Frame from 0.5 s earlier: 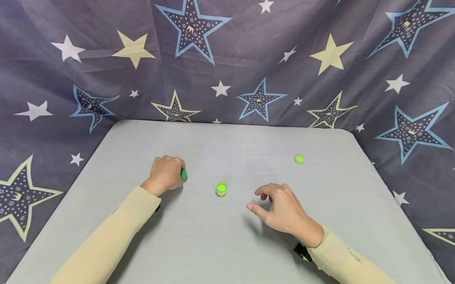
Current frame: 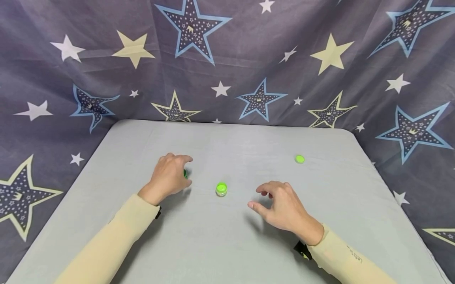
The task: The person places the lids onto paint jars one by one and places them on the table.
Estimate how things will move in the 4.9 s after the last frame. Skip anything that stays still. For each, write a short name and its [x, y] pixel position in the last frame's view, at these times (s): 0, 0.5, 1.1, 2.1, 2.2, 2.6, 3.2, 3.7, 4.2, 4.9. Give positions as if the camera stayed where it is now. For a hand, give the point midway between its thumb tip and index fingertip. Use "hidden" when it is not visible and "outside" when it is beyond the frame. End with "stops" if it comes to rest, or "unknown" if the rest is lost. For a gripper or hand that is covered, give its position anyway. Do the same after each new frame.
left hand: [186, 171] [205, 179] [214, 184] [217, 190] [217, 190] [216, 190] [217, 191] [215, 194] [212, 197] [213, 199]
right hand: [247, 198] [249, 190] [252, 186] [253, 186] [253, 186] [255, 182] [263, 173] [271, 165] [280, 158] [288, 155]

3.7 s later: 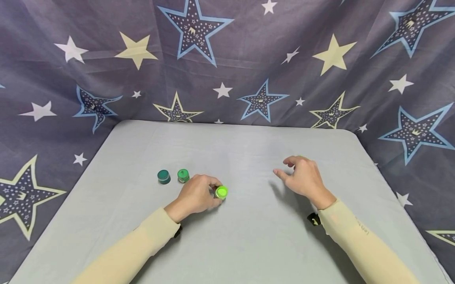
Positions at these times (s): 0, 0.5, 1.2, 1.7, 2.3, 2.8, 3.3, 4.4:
lime green paint jar: [221, 192] [219, 195] [220, 197] [220, 197] [221, 198] [222, 199] [223, 199] [226, 201]
lime green lid: hidden hidden [301, 158] [302, 158] [301, 159] [297, 161] [288, 166] [277, 177]
right hand: [273, 166] [282, 159] [290, 156] [292, 156] [292, 160] [289, 160] [279, 166] [267, 178]

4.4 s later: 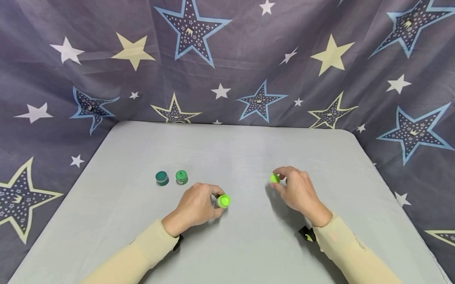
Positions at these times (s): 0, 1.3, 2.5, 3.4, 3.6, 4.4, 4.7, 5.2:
lime green paint jar: [224, 202] [227, 205] [231, 206] stops
lime green lid: [275, 178] [257, 194] [243, 205] [238, 208] stops
left hand: [219, 204] [222, 207] [225, 209] [228, 210] stops
right hand: [266, 178] [249, 195] [235, 206] [230, 210] stops

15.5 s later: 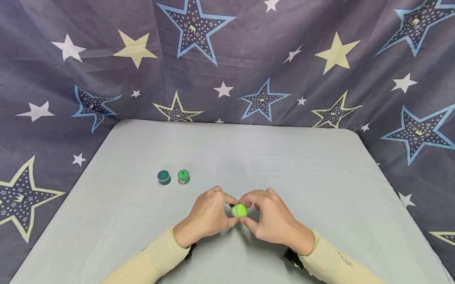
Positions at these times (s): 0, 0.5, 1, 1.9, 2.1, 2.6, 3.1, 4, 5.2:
lime green paint jar: [237, 211] [237, 210] [237, 210] [236, 210] [237, 210] [236, 209] [236, 208] [225, 200] [188, 195]
lime green lid: [242, 210] [242, 209] [242, 208] [241, 209] [242, 209] [241, 209] [241, 207] [227, 198] [189, 192]
left hand: [233, 213] [234, 213] [233, 213] [233, 212] [234, 213] [232, 212] [232, 211] [220, 202] [185, 197]
right hand: [234, 214] [234, 214] [236, 213] [234, 213] [234, 214] [234, 213] [233, 211] [238, 203] [248, 201]

